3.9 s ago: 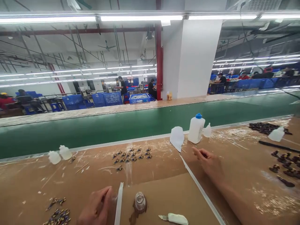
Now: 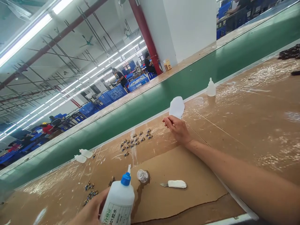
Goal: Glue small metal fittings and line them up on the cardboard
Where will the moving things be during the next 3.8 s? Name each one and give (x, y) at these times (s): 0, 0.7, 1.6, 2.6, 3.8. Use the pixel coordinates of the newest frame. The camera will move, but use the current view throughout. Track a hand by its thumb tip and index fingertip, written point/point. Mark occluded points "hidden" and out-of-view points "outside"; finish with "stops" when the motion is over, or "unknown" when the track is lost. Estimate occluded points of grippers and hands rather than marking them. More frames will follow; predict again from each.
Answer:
large white glue bottle with blue cap: (119, 203) (123, 195) (125, 193) (123, 194) hidden
left hand: outside/(126, 194) outside/(133, 193) (129, 224)/(133, 191) (120, 222)/(130, 192) unknown
right hand: (165, 118)/(164, 123) (166, 116)/(164, 122) (157, 143)/(160, 147) (168, 200)/(169, 208) (168, 201)/(167, 209)

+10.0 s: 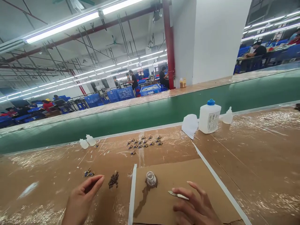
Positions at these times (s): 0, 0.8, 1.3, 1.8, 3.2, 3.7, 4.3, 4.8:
left hand: (105, 179)/(103, 178) (89, 169)/(93, 170) (105, 182)/(109, 183) (114, 175)/(116, 177) (108, 214)/(115, 204) (108, 216)/(115, 203) (110, 216)/(118, 204) (110, 213)/(118, 202)
right hand: (176, 216)/(184, 224) (178, 146)/(176, 146) (179, 148)/(177, 147) stops

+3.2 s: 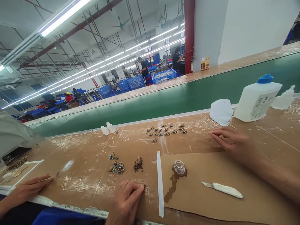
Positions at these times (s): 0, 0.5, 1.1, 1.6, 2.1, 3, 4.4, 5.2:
small blue and gold metal fitting: hidden hidden hidden hidden hidden (113, 157) (142, 161) (172, 158)
left hand: (137, 194)/(144, 187) (137, 195)/(143, 186) (140, 197)/(147, 187) (140, 194)/(146, 185) (138, 193)/(144, 183) (115, 153)/(114, 153) (143, 164)/(142, 164) (172, 159)/(170, 161)

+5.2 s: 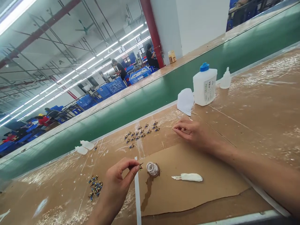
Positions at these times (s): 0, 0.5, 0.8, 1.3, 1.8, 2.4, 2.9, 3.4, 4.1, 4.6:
small blue and gold metal fitting: (141, 164) (148, 163) (148, 163) (148, 163) (147, 164) (148, 162) (119, 199) (122, 199) stops
left hand: (139, 167)/(140, 168) (146, 164)/(146, 166) (146, 164)/(146, 166) (147, 165)/(147, 168) (145, 165)/(146, 168) (146, 163)/(147, 168) (119, 200)/(114, 201) (121, 197)/(117, 202) (124, 195)/(119, 201) (126, 195)/(120, 202)

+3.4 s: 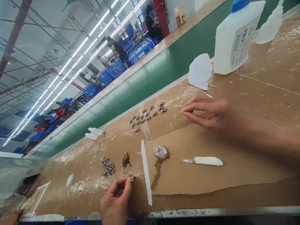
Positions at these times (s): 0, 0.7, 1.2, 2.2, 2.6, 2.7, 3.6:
small brown metal cap: (135, 178) (135, 178) (134, 179) (130, 168) (128, 164) (126, 147) (129, 130)
small blue and gold metal fitting: (132, 179) (132, 178) (133, 178) (129, 170) (127, 166) (125, 149) (128, 133)

